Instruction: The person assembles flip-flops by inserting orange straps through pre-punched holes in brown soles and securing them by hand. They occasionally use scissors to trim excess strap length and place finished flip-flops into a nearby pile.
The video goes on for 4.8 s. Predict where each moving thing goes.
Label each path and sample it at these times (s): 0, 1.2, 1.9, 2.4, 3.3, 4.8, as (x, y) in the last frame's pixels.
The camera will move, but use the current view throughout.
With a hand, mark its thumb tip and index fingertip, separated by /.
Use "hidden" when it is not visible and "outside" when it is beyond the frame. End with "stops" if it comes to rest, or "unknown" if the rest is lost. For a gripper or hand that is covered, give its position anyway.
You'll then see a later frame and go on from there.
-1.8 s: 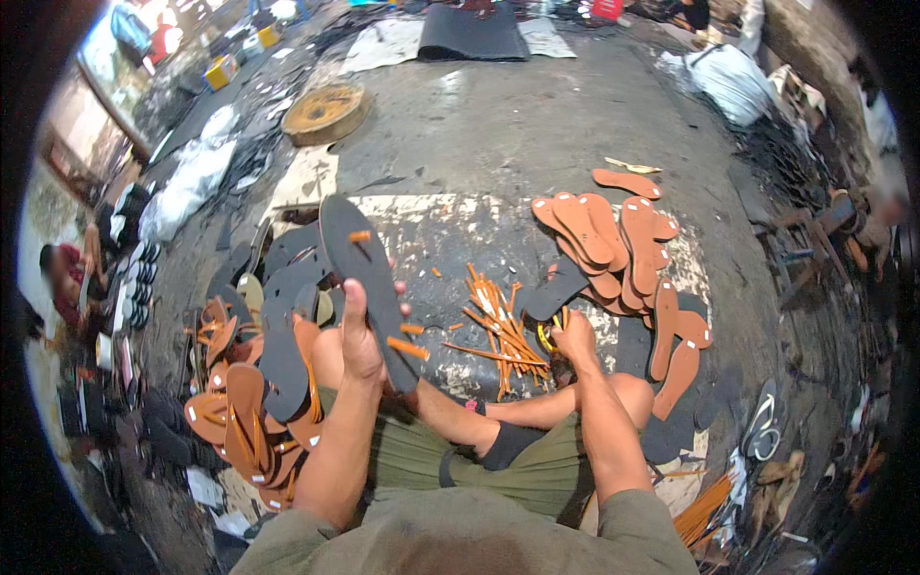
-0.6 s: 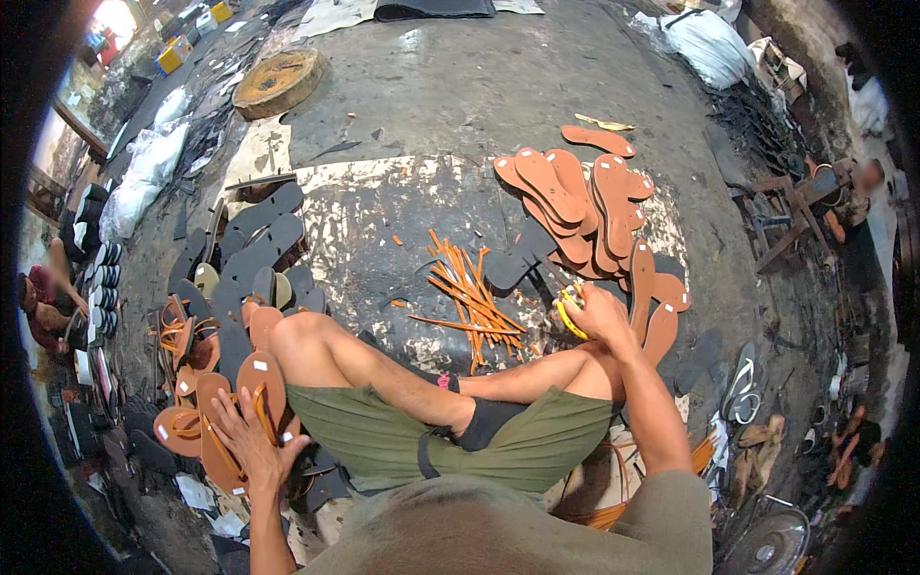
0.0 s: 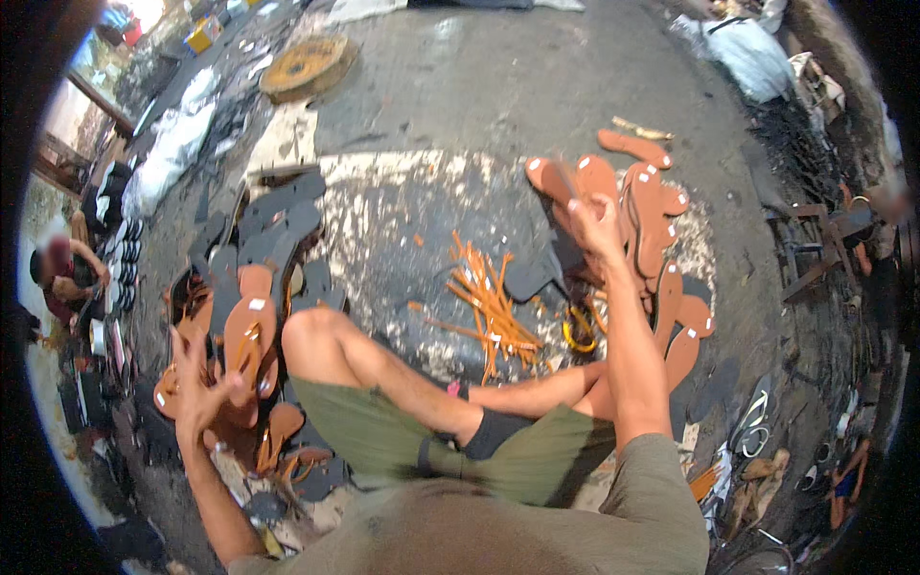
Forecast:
brown flip-flop sole: (563, 190) (354, 457) (354, 457) (351, 440) (389, 375) (431, 345)
short orange toe strip: hidden (418, 305) (423, 353) (598, 525) (420, 358) (450, 326)
long orange strap: hidden hidden hidden hidden (460, 384) (479, 354)
left hand: (237, 377)/(199, 327) (397, 333)/(400, 305) (414, 371)/(412, 335) (351, 414)/(343, 378) (408, 369)/(403, 333) (421, 322)/(428, 302)
right hand: (566, 209)/(585, 196) (462, 343)/(459, 314) (437, 374)/(433, 354) outside (438, 371)/(440, 360) (454, 332)/(463, 313)

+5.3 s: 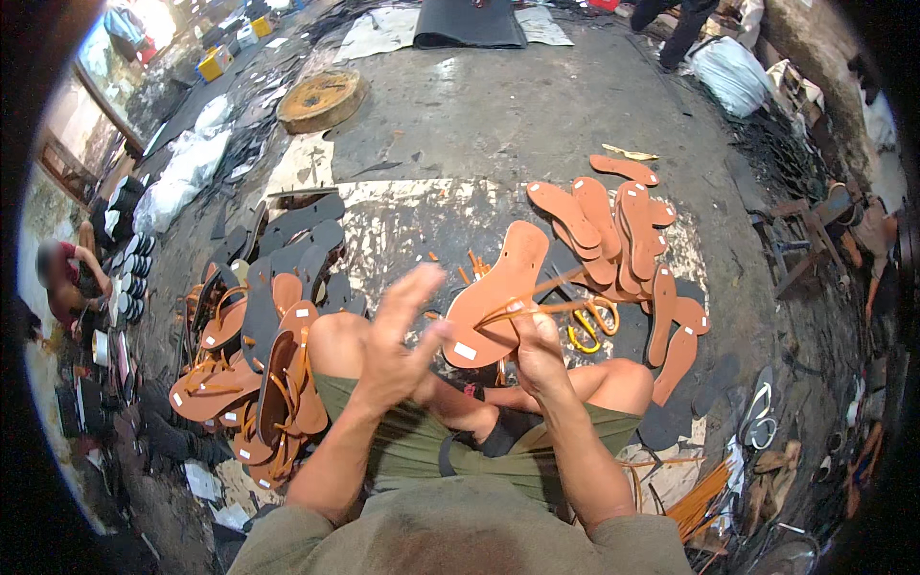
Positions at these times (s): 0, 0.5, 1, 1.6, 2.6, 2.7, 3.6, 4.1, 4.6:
brown flip-flop sole: (496, 292) (502, 295) (449, 324) (444, 319) (460, 315) (458, 309) (472, 313) (228, 354) (228, 354)
short orange toe strip: (479, 325) (471, 342) (466, 399) (480, 392) hidden hidden hidden hidden hidden
long orange strap: (532, 300) (474, 349) (464, 404) (468, 379) (467, 378) (445, 332) (473, 331) (228, 357) (228, 357)
left hand: (450, 320)/(446, 282) (469, 369)/(478, 345) (424, 274)/(438, 253) (454, 313)/(453, 292) (468, 325)/(455, 292) (476, 332)/(439, 271) (463, 333)/(458, 293) (195, 314)/(191, 267) (599, 472)/(635, 447)
right hand: (511, 298)/(494, 299) (506, 301)/(483, 297) (478, 337)/(466, 320) (488, 307)/(491, 303) (482, 313)/(489, 303) (467, 333)/(472, 325) (477, 339)/(486, 332) (679, 341)/(685, 337) (650, 339)/(667, 329)

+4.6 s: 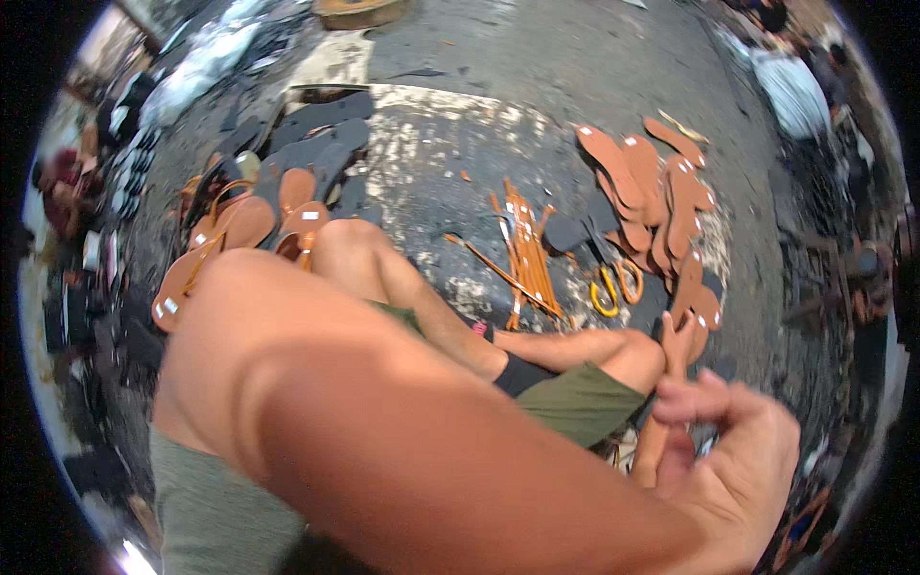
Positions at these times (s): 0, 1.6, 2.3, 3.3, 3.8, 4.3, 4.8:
brown flip-flop sole: (686, 292) (388, 345) (388, 345) (434, 318) (486, 282) (499, 278) (532, 249)
short orange toe strip: hidden (533, 246) (535, 255) (570, 508) (472, 296) (493, 279) (505, 253)
left hand: (627, 458)/(661, 435) (518, 250)/(522, 238) (532, 263)/(534, 252) (417, 295)/(412, 270) (464, 293)/(474, 256) (466, 286)/(477, 224) (449, 263)/(444, 231)
right hand: (657, 313)/(675, 309) (553, 275)/(558, 251) (547, 285)/(549, 261) (573, 444)/(579, 438) (478, 307)/(494, 300) (503, 289)/(511, 282) (550, 261)/(521, 258)

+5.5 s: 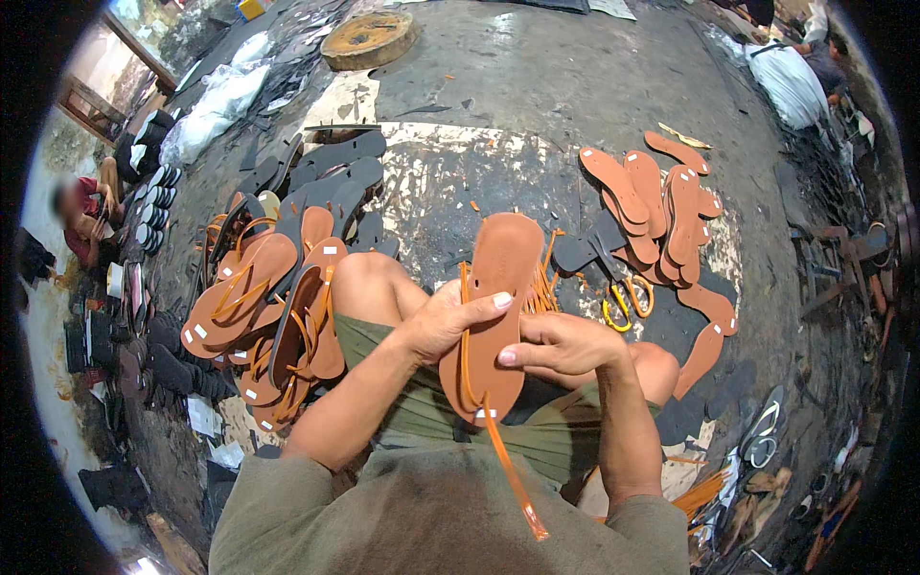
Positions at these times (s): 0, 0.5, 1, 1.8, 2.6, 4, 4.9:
brown flip-flop sole: (493, 316) (477, 280) (477, 266) (487, 262) (507, 261) (266, 218) (266, 218)
brown flip-flop sole: (699, 359) (699, 359) (699, 359) (699, 359) (699, 359) (700, 351) (412, 367)
short orange toe strip: (483, 404) (510, 352) hidden hidden hidden hidden hidden
long orange strap: (482, 402) (515, 341) (471, 317) (468, 295) (519, 304) (259, 225) (259, 225)
left hand: (503, 292)/(517, 262) (484, 270)/(484, 245) (486, 287)/(491, 266) (506, 289)/(478, 229) (494, 297)/(490, 245) (269, 276)/(296, 256) (429, 247)/(425, 222)
right hand: (506, 350)/(497, 340) (560, 252)/(566, 240) (507, 277)/(524, 277) (497, 299)/(508, 288) (505, 293)/(515, 291) (682, 358)/(711, 354) (462, 297)/(453, 296)

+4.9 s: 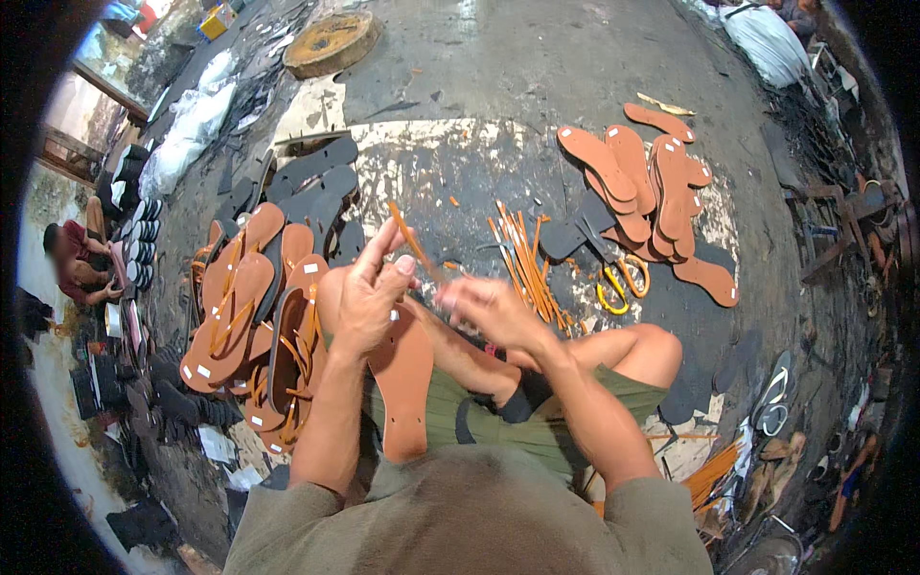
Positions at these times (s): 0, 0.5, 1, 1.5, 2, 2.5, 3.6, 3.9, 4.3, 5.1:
brown flip-flop sole: (401, 378) (401, 378) (401, 378) (401, 378) (401, 378) (401, 378) (397, 361) (445, 302) (449, 297) (437, 265)
short orange toe strip: (414, 244) (398, 266) (454, 291) (388, 296) (439, 258) hidden hidden hidden hidden hidden
short orange toe strip: hidden hidden hidden (512, 221) (512, 211) (456, 262) (550, 417) (452, 300) (459, 309) (436, 249)
left hand: (406, 255)/(401, 228) (375, 266)/(378, 242) (428, 283)/(443, 268) (339, 269)/(348, 247) (426, 266)/(425, 247) (454, 277)/(454, 244) (381, 330)/(376, 305) (437, 306)/(439, 267) (457, 314)/(458, 270) (410, 267)/(411, 243)
right hand: (450, 300)/(441, 299) (493, 259)/(494, 257) (477, 270)/(478, 251) (522, 219)/(525, 216) (518, 219)/(514, 217) (476, 288)/(471, 271) (532, 512)/(533, 499) (468, 314)/(475, 302) (470, 314)/(483, 306) (470, 334)/(474, 307)

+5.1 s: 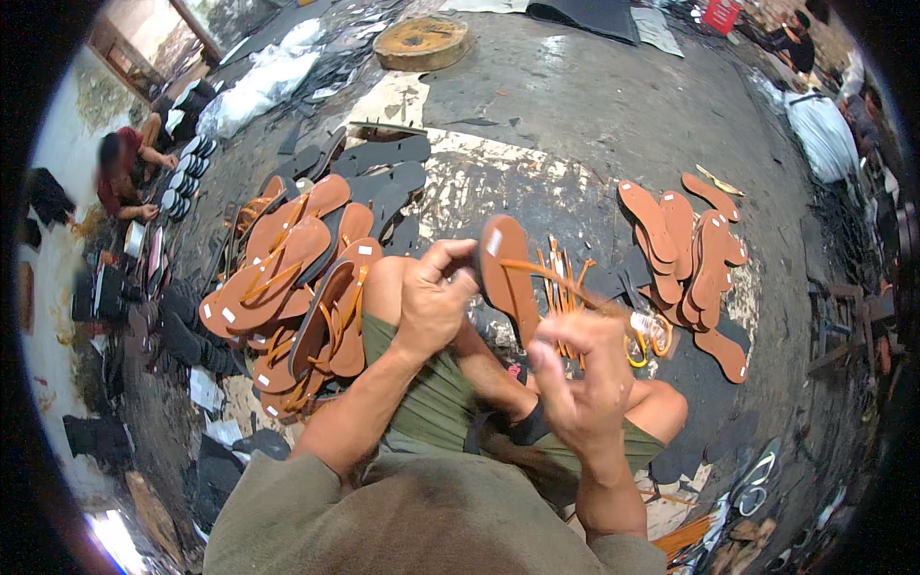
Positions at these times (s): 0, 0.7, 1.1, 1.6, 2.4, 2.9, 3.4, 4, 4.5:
brown flip-flop sole: (509, 276) (586, 287) (517, 289) (529, 294) (552, 292) (566, 299) (537, 271) (533, 368) (601, 314)
short orange toe strip: (503, 263) (527, 327) (540, 364) (534, 373) hidden hidden (592, 323) (589, 357) hidden
long orange strap: (558, 280) (516, 303) (522, 340) (526, 356) (517, 314) (558, 327) (558, 292) (541, 371) (564, 346)
left hand: (475, 272)/(482, 251) (512, 303)/(514, 293) (524, 255)/(529, 227) (536, 300)/(539, 277) (554, 327)/(540, 252) (532, 324)/(541, 281) (506, 284)/(512, 253) (513, 317)/(533, 303) (544, 332)/(565, 302)
right hand: (527, 345)/(538, 321) (565, 310)/(551, 297) (578, 325)/(589, 312) (560, 306)/(565, 300) (531, 327)/(547, 318) (544, 319)/(554, 321) (579, 319)/(593, 300) (571, 350)/(586, 344) (584, 338)/(590, 316)

